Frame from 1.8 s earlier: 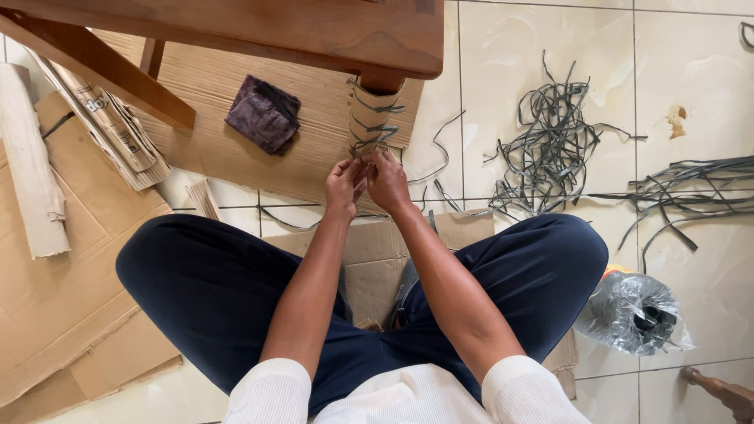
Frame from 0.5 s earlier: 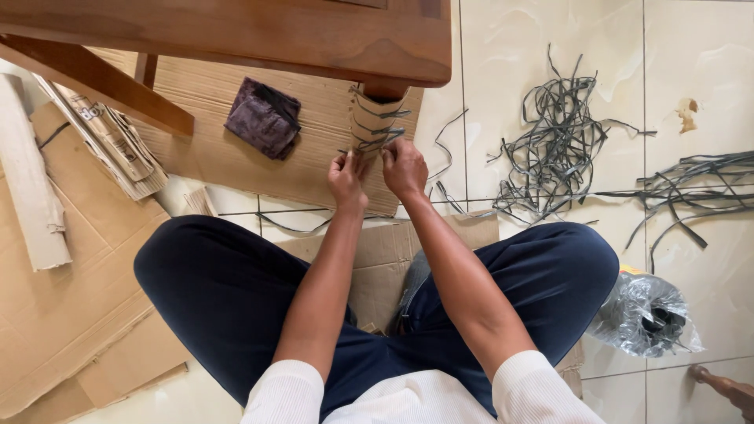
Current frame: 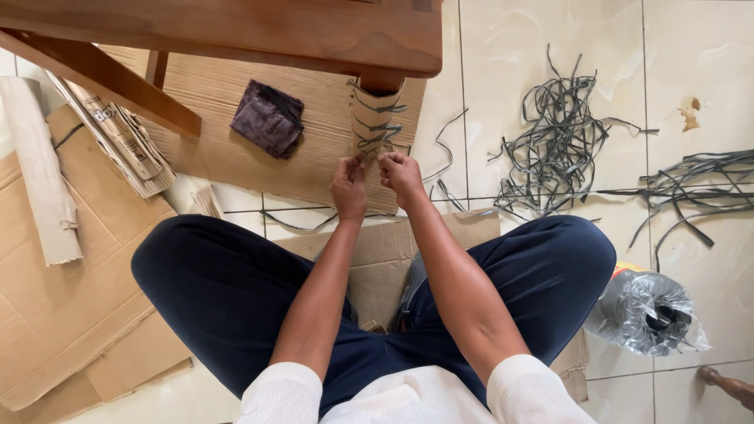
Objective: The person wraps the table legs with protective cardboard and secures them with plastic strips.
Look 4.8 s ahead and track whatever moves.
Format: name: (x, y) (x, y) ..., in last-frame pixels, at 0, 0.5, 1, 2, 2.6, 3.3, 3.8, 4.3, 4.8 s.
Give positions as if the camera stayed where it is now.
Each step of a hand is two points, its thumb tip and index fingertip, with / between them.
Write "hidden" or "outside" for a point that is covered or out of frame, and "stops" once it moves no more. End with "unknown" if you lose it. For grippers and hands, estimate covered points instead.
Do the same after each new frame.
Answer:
left hand: (361, 164)/(359, 162) (371, 162)/(369, 159) (364, 160)/(364, 157) (368, 158)/(368, 159) (367, 155)/(367, 158) (366, 157)/(365, 157) (365, 151)/(364, 153) (364, 148)/(369, 154) (377, 156)/(376, 156)

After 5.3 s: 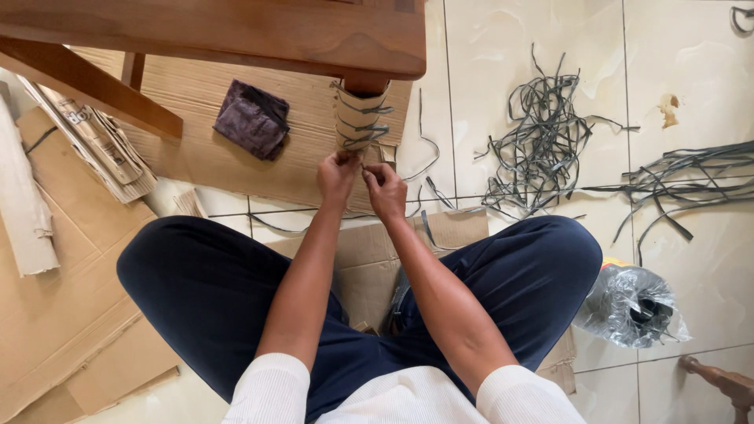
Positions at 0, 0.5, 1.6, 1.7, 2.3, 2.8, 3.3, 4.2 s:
dark plastic strip: (434, 143) (434, 143) (434, 143) (434, 143) (434, 143) (434, 143) (427, 169) (385, 218)
left hand: (360, 155)/(352, 156) (377, 142)/(335, 95) (380, 125)/(369, 94) (381, 124)/(371, 94) (309, 130)/(298, 101) (366, 219)/(366, 200) (373, 225)/(371, 210) (363, 193)/(364, 189)
right hand: (365, 170)/(367, 171) (368, 143)/(388, 106) (352, 136)/(361, 131) (347, 139)/(358, 130) (412, 133)/(413, 115) (412, 199)/(403, 189) (413, 213)/(404, 203) (390, 196)/(394, 200)

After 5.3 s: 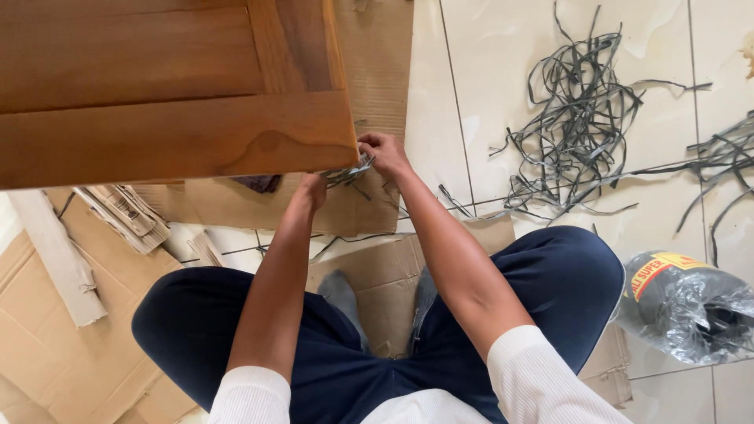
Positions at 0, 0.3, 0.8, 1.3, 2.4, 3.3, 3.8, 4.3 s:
dark plastic strip: (353, 168) (348, 167) (311, 170) (320, 224) (297, 260) (282, 262) (290, 249) (303, 243)
left hand: (325, 155)/(324, 148) (322, 161)/(313, 146) (320, 179)/(315, 179) (332, 204)/(329, 199) (342, 217)/(340, 216) (329, 221)/(326, 218) (318, 200)/(334, 202) (337, 203)/(341, 207)
right hand: (360, 145)/(357, 140) (360, 146)/(359, 141) (374, 161)/(373, 162) (353, 210)/(356, 211) (329, 228)/(328, 218) (334, 223)/(330, 219) (335, 222)/(336, 218) (341, 216)/(344, 214)

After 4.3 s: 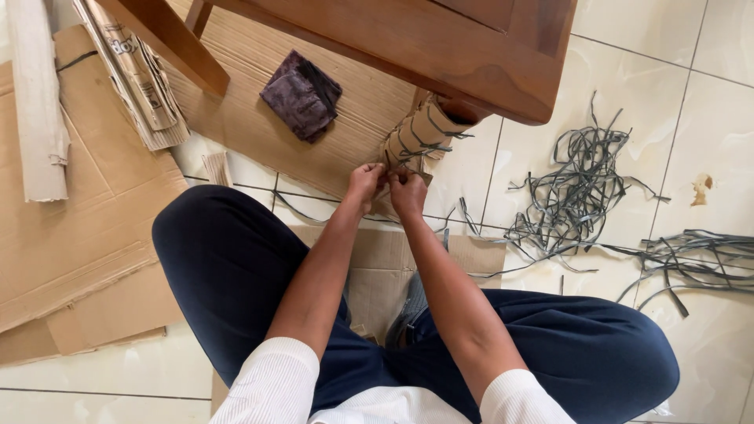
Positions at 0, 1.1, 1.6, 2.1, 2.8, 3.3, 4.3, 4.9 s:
left hand: (382, 163)/(384, 168) (376, 164)/(373, 160) (380, 154)/(376, 151) (375, 170)/(383, 156) (384, 172)/(386, 168) (384, 157)/(386, 168) (387, 158)/(389, 162) (382, 163)/(383, 162)
right hand: (393, 172)/(393, 172) (405, 172)/(408, 169) (415, 166)/(419, 164) (407, 171)/(412, 166) (396, 170)/(397, 162) (394, 168)/(397, 164) (396, 166)/(397, 161) (389, 168)/(392, 162)

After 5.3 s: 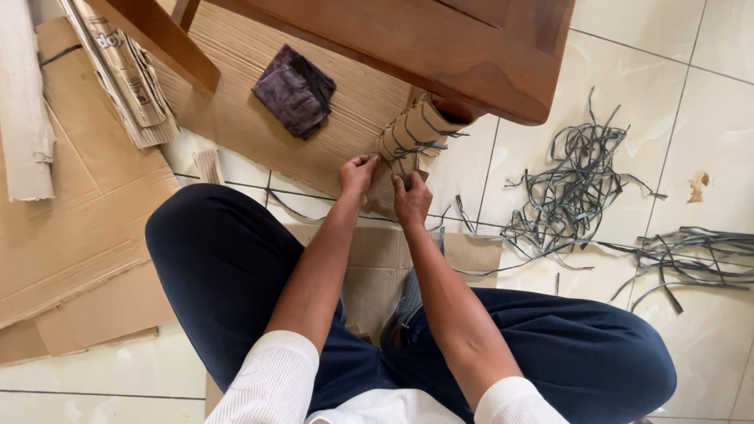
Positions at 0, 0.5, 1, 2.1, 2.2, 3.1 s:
dark plastic strip: (390, 164) (397, 162) (394, 163) (407, 150) stops
left hand: (376, 156)/(377, 157) (388, 164)/(389, 166) (384, 162)/(386, 164) (398, 173)/(392, 171) (398, 173)/(392, 171) (349, 51)/(347, 48)
right hand: (395, 175)/(402, 181) (392, 179)/(398, 184) (389, 185)/(394, 188) (453, 218)/(466, 216) (455, 218)/(464, 216) (605, 85)/(643, 56)

